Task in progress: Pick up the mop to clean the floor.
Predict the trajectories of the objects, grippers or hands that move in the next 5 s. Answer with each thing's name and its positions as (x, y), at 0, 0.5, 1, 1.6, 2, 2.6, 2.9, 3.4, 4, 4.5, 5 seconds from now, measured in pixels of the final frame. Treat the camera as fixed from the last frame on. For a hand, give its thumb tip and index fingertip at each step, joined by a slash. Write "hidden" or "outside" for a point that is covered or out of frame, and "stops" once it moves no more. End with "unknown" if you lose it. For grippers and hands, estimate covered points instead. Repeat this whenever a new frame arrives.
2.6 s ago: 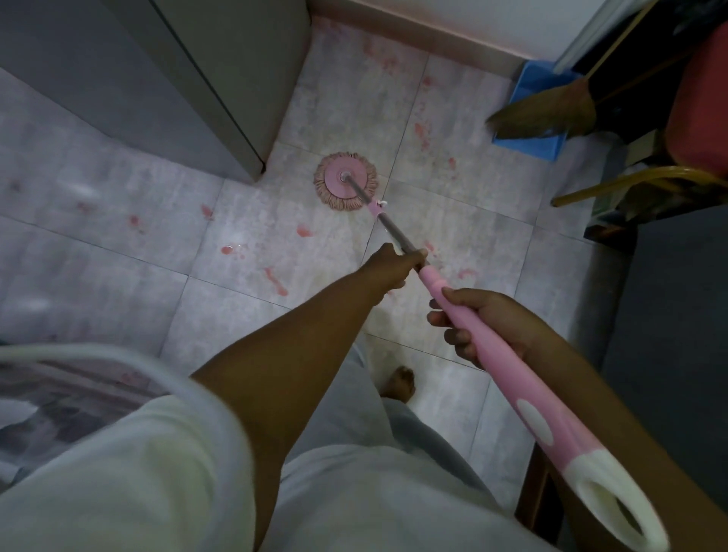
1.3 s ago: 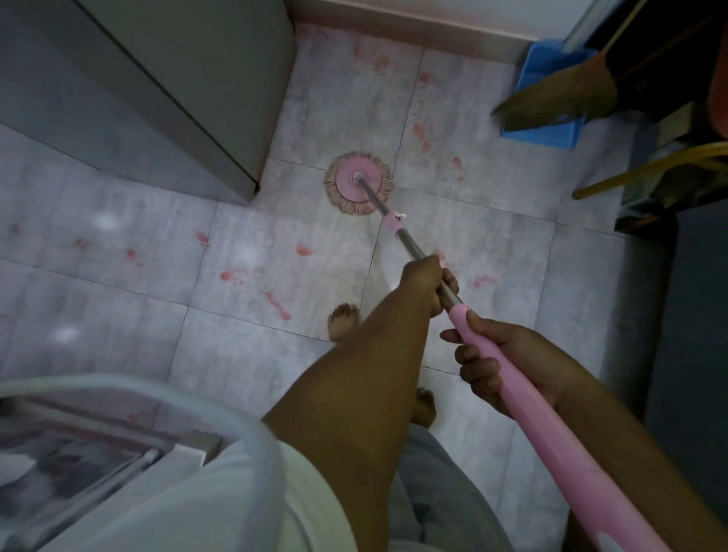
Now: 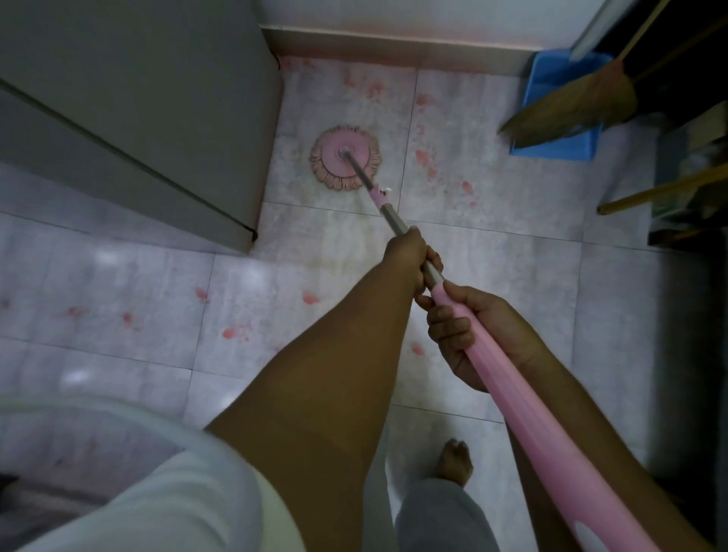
pink spin mop: (441, 295) (534, 415) (484, 231) (406, 146) (373, 140) (335, 133) (335, 133) (419, 203) (475, 383) (387, 340) (429, 372)
left hand: (420, 235)/(432, 254) (491, 320)/(507, 346) (459, 174)/(470, 190) (395, 106)/(404, 122) (362, 101)/(368, 113) (322, 94)/(326, 103) (325, 96)/(326, 104) (411, 160)/(418, 174) (442, 300)/(455, 323) (363, 271)/(372, 284) (403, 307)/(416, 326)
right hand: (444, 293)/(425, 307) (551, 421)/(521, 431) (489, 203)/(464, 220) (393, 112)/(387, 129) (351, 103)/(348, 121) (308, 103)/(311, 116) (313, 103)/(315, 115) (409, 180)/(409, 205) (462, 376)/(471, 413) (367, 334)/(379, 363) (422, 379)/(436, 418)

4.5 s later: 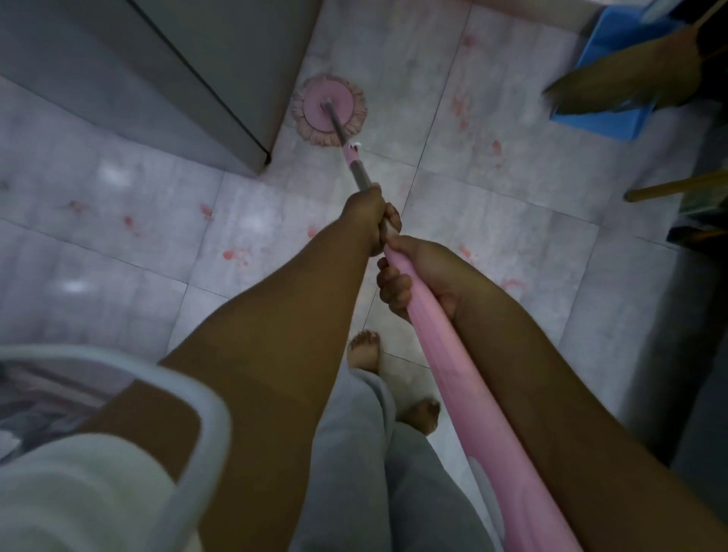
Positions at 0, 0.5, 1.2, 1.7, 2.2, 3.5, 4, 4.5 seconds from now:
pink spin mop: (395, 256) (431, 293) (565, 546) (397, 423) (397, 465) (339, 539) (216, 389) (275, 502)
left hand: (380, 189)/(388, 203) (415, 232)/(426, 251) (518, 420)/(539, 455) (367, 331)/(377, 350) (364, 368)/(379, 391) (295, 431)/(309, 456) (193, 329)/(200, 340) (258, 410)/(269, 437)
right hand: (378, 239)/(386, 266) (426, 291)/(434, 326) outside (373, 428)/(383, 471) (374, 479)/(383, 524) outside (177, 401)/(186, 430) (239, 530)/outside

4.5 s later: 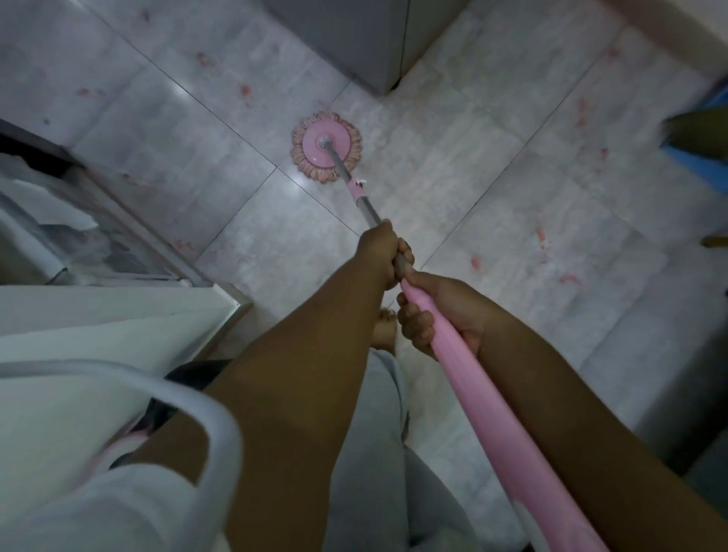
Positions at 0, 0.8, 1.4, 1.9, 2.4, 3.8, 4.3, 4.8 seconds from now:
pink spin mop: (412, 289) (396, 240) (305, 79) (350, 188) (336, 179) (316, 66) (293, 3) outside
left hand: (395, 228)/(407, 247) (379, 171)/(388, 186) (299, 48)/(304, 55) (331, 142)/(341, 152) (307, 133)/(319, 143) (309, 48)/(319, 55) outside outside
right hand: (400, 278)/(409, 310) (371, 202)/(371, 230) (279, 43)/(283, 64) (320, 153)/(326, 181) (292, 140)/(301, 166) (286, 14)/(286, 31) outside outside

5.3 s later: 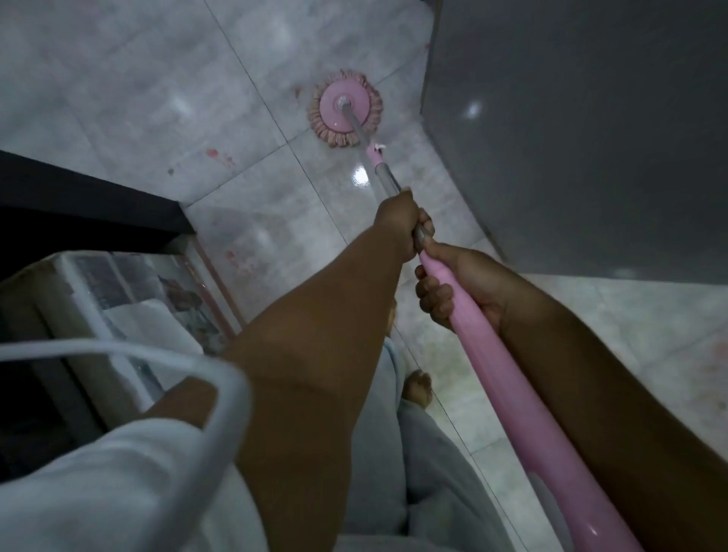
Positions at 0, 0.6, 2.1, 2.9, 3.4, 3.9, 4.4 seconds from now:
pink spin mop: (430, 261) (419, 314) (383, 197) outside outside (334, 9) (312, 35)
left hand: (409, 190)/(420, 211) (397, 233)/(409, 253) (375, 134)/(385, 153) outside outside outside (372, 13)/(367, 46)
right hand: (416, 240)/(423, 274) (401, 295)/(405, 338) (360, 160)/(356, 195) outside outside outside outside

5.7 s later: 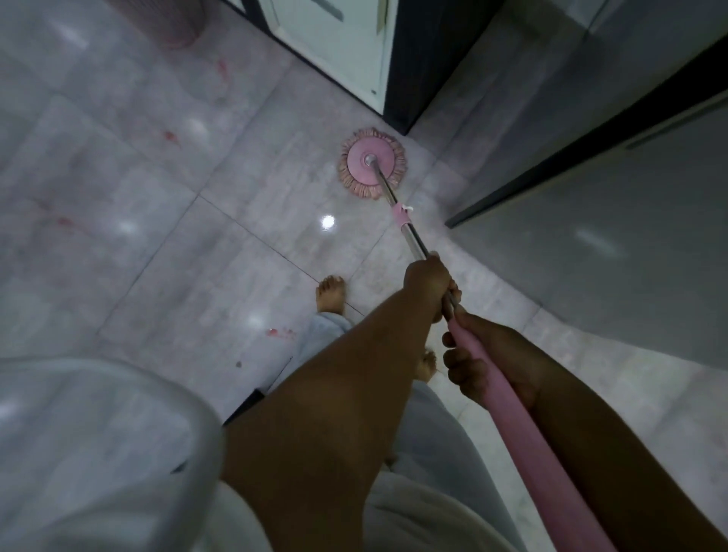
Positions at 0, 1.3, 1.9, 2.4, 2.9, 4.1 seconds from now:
pink spin mop: (458, 328) (294, 156) (316, 216) (146, 101) (131, 104) (119, 185)
left hand: (436, 250)/(447, 270) (269, 116)/(281, 124) (279, 174)/(299, 184) (117, 78)/(126, 79) (106, 85)/(114, 85) (88, 171)/(101, 171)
right hand: (446, 304)/(444, 339) (266, 137)/(278, 156) (288, 202)/(301, 226) (101, 78)/(118, 95) (83, 83)/(103, 98) (72, 180)/(87, 191)

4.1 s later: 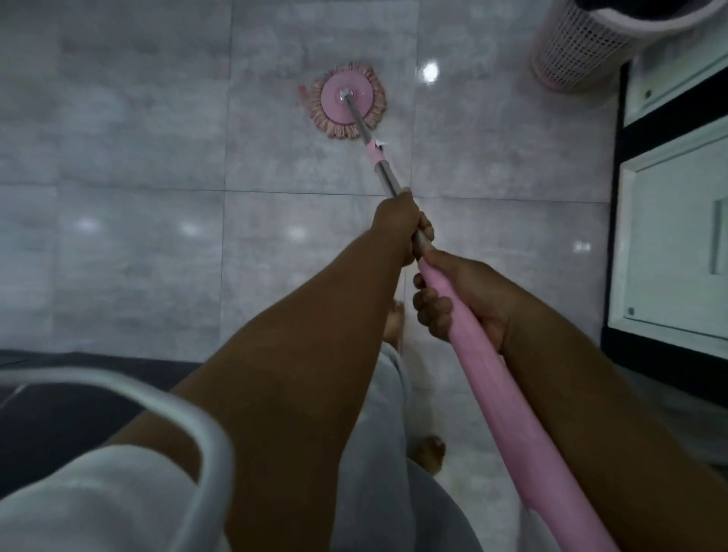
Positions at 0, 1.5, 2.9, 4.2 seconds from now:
pink spin mop: (429, 267) (472, 469) (305, 406) outside
left hand: (409, 193)/(421, 213) (444, 364)/(463, 400) (284, 324)/(296, 343) outside
right hand: (416, 248)/(420, 285) (475, 487)/(483, 543) (274, 413)/(286, 454) outside

